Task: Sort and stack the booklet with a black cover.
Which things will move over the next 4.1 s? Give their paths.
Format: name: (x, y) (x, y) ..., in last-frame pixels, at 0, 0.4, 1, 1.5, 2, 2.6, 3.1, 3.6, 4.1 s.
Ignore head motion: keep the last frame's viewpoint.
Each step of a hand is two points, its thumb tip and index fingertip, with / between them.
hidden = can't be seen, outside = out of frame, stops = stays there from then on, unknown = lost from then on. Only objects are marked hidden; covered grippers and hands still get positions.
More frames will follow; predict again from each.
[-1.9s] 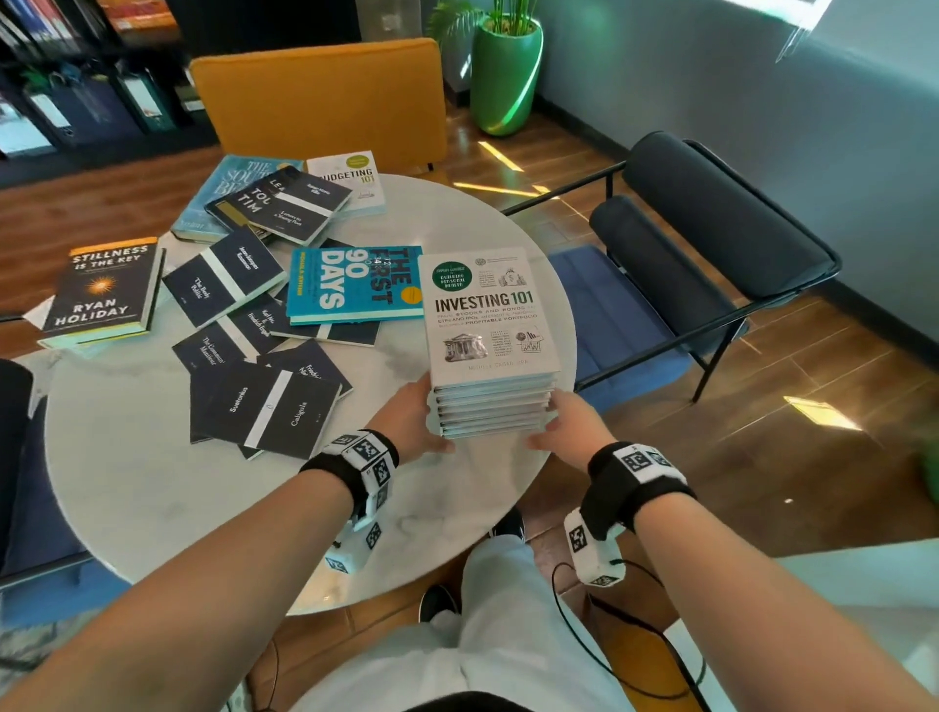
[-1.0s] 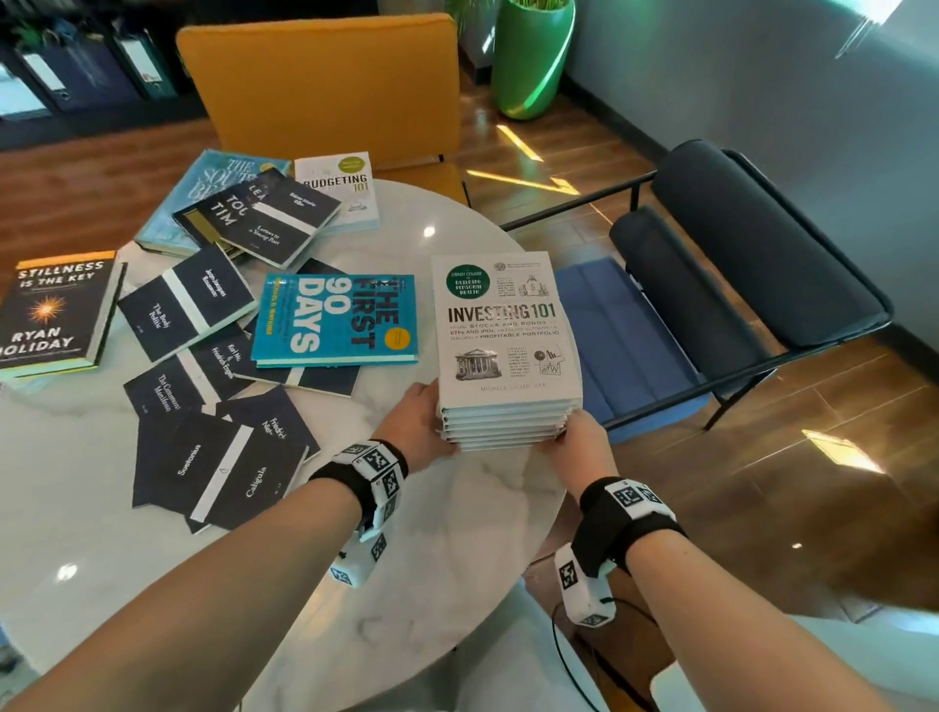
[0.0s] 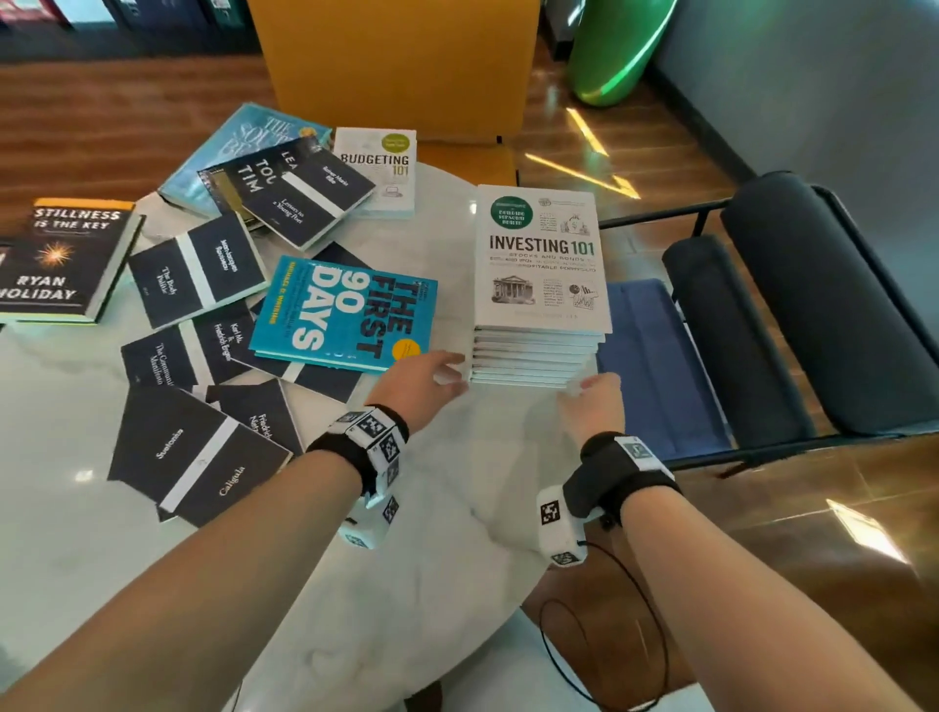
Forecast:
pile of black booklets: (205, 452) (212, 456) (231, 452) (221, 460) (174, 478) (128, 449) (122, 455) stops
black Karl Marx booklet: (191, 349) (191, 349) (191, 349) (190, 368) (155, 406) (102, 374) (102, 374) (102, 374) hidden
black Nietzsche booklet: (308, 377) (308, 377) (308, 377) (308, 377) (308, 377) (308, 377) (308, 377) (282, 350) (168, 421)
blue book The First 90 Days: (345, 316) (345, 316) (345, 316) (345, 316) (345, 316) (354, 315) (377, 351) (402, 373) (397, 368)
left hand: (464, 383)/(462, 360) (195, 440)/(178, 424) (197, 436)/(153, 384) (177, 390)/(145, 351) (165, 479)/(145, 456) (120, 439)/(100, 422) (232, 371)/(237, 371) (249, 347)/(235, 347) (100, 409)/(108, 399)
right hand: (565, 391)/(581, 385) (369, 435)/(376, 442) (271, 479)/(303, 455) (235, 480)/(317, 424) (207, 457)/(251, 408) (256, 359)/(271, 335) (347, 442)/(340, 380) (389, 454)/(370, 404) (315, 401)/(306, 363)

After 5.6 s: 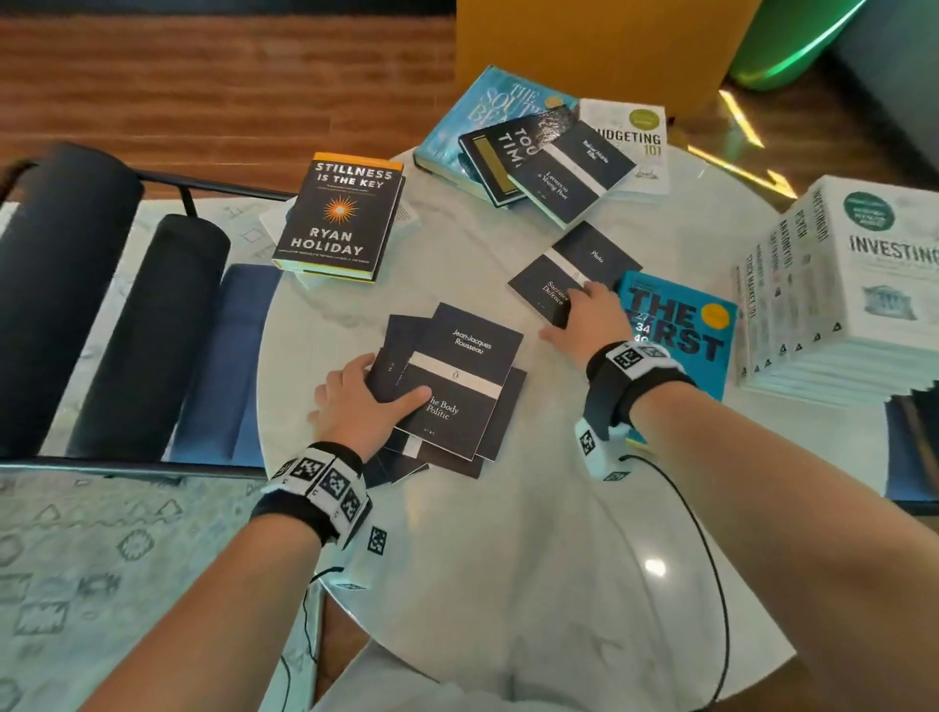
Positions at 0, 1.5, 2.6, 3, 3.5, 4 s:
black Plato booklet: (574, 275) (442, 398) (449, 345) stops
black Letters to a Young Poet booklet: (572, 172) (572, 172) hidden hidden hidden (457, 429)
left hand: (425, 387)/(373, 357) (429, 444)/(389, 409) unknown
right hand: (543, 325)/(568, 294) (450, 428)/(489, 404) unknown

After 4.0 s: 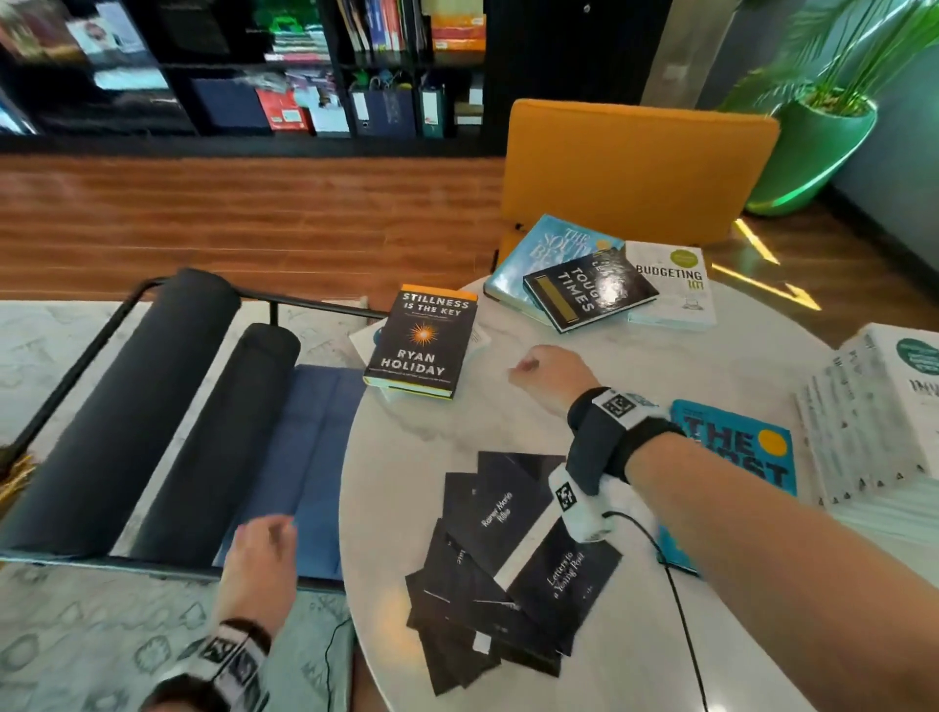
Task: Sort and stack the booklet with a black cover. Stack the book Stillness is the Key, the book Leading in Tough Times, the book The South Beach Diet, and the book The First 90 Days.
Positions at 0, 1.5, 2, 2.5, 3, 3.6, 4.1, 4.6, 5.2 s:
blue book The First 90 Days: (729, 462) (729, 462) (729, 462) (729, 462) (729, 462) (729, 462) (729, 462) (729, 496) (724, 495)
black book Leading in Tough Times: (590, 288) (567, 294) (429, 354) (433, 375) stops
black and orange book Stillness Is the Key: (423, 339) (422, 320) (369, 372) (430, 381) stops
light blue book The South Beach Diet: (546, 260) (546, 260) (546, 260) (546, 260) (554, 259) (568, 298) (589, 360) (639, 381) (639, 381)

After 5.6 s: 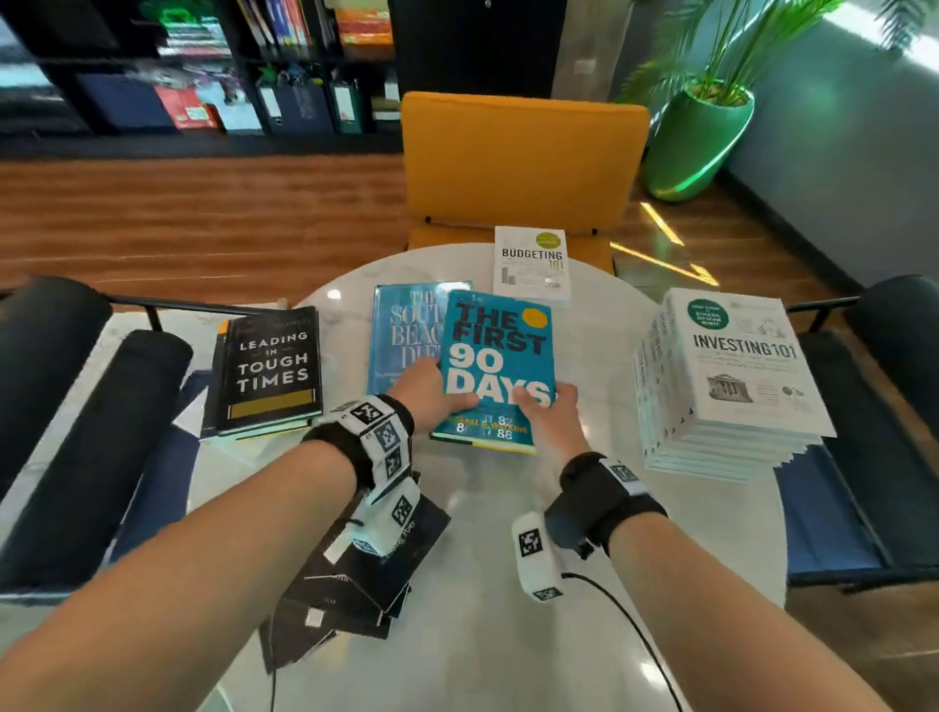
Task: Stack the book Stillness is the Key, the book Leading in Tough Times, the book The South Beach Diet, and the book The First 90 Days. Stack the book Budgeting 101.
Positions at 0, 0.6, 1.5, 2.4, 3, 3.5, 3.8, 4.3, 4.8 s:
blue book The First 90 Days: (494, 370) (414, 321) (421, 339) stops
white book Budgeting 101: (531, 264) (531, 264) (531, 264) (531, 264) (532, 262) (541, 281) (536, 268) (678, 258) (748, 340)
left hand: (475, 400)/(462, 379) (403, 368)/(390, 330) (385, 409)/(376, 355) (433, 343)/(390, 338) (515, 286)/(495, 275) (519, 285)/(498, 295) (510, 283)/(489, 290) (659, 296)/(616, 306) (729, 373)/(688, 378)
right hand: (516, 393)/(541, 390) (441, 359)/(458, 326) (452, 393)/(454, 341) (492, 349)/(491, 327) (553, 293)/(566, 291) (560, 304)/(575, 309) (539, 305)/(549, 292) (690, 303)/(696, 288) (771, 387)/(785, 363)

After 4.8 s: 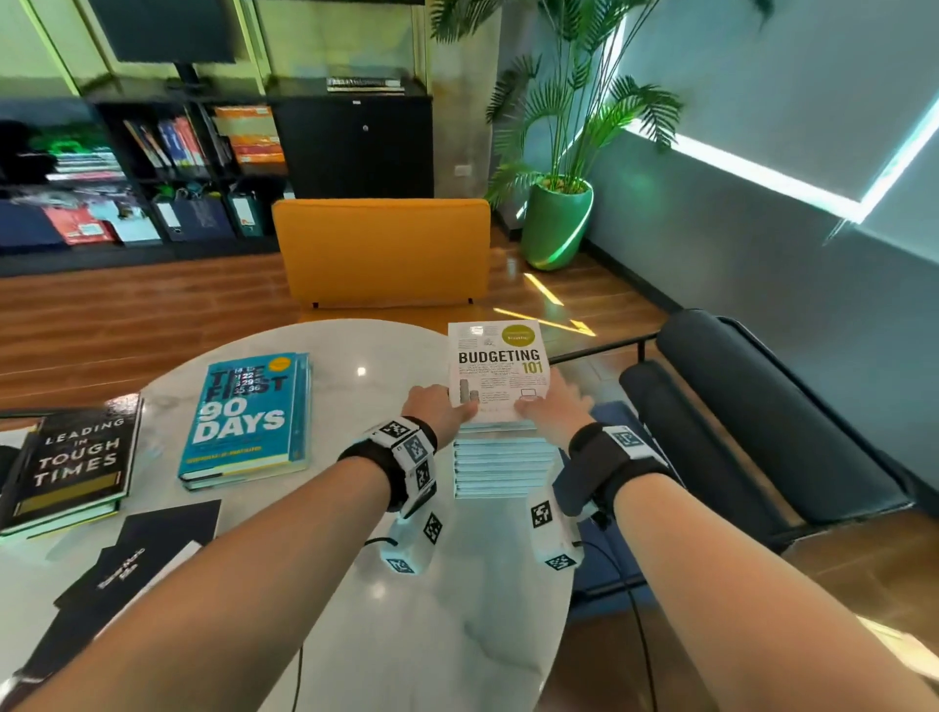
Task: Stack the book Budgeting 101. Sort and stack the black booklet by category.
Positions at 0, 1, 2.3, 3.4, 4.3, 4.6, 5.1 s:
stack of white books with Investing 101 cover: (499, 462) (499, 462) (500, 463) (447, 414) stops
pile of black booklets: (117, 575) (117, 575) (117, 575) (117, 575) (121, 620) (120, 618) (196, 606)
black Plato booklet: (176, 521) (176, 521) (176, 521) (176, 521) (177, 519) (190, 517) (271, 509)
black Letters to a Young Poet booklet: (132, 575) (132, 575) (132, 575) (132, 575) (149, 592) (152, 593) (231, 588)
white book Budgeting 101: (499, 370) (503, 378) (500, 376) (434, 343) stops
left hand: (476, 398)/(457, 409) (475, 445)/(464, 380) (463, 491)/(460, 476) (381, 455)/(377, 451) (84, 610)/(48, 672) (102, 602)/(77, 646) (198, 596)/(204, 608)
right hand: (517, 406)/(533, 385) (532, 430)/(537, 379) (538, 490)/(535, 492) (442, 475)/(450, 483) (171, 586)/(207, 586) (170, 599)/(202, 598) (240, 601)/(275, 590)

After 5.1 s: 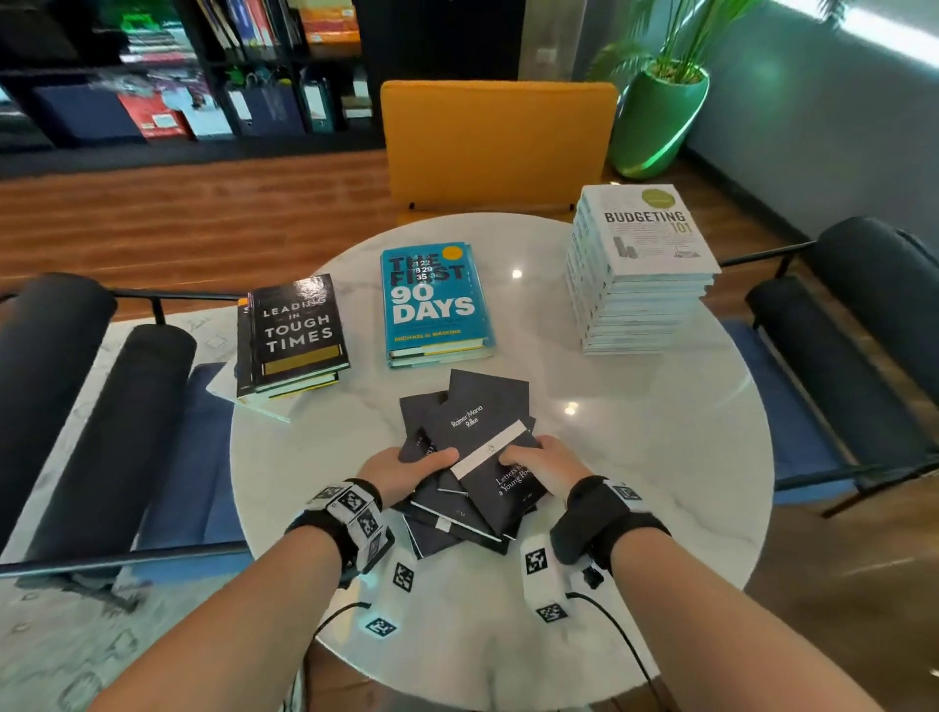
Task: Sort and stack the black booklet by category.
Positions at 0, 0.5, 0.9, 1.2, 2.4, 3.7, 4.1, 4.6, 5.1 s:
pile of black booklets: (469, 460) (565, 376) (584, 388) (588, 392) (579, 389) (570, 390) (570, 389) (568, 393) (571, 379)
black Letters to a Young Poet booklet: (486, 449) (576, 388) (593, 409) (594, 418) (588, 399) (577, 413) (579, 413) (576, 411) (584, 388)
left hand: (462, 452)/(442, 467) (542, 410)/(521, 366) (575, 409)/(546, 358) (573, 419)/(551, 368) (565, 424)/(527, 359) (554, 424)/(535, 362) (552, 424)/(519, 351) (545, 432)/(530, 362) (567, 426)/(525, 375)
right hand: (496, 460)/(502, 457) (580, 408)/(604, 367) (596, 404)/(612, 367) (587, 416)/(603, 372) (598, 381)/(593, 344) (600, 381)/(624, 336) (604, 330)/(588, 319) (591, 414)/(600, 335) (585, 409)/(585, 369)

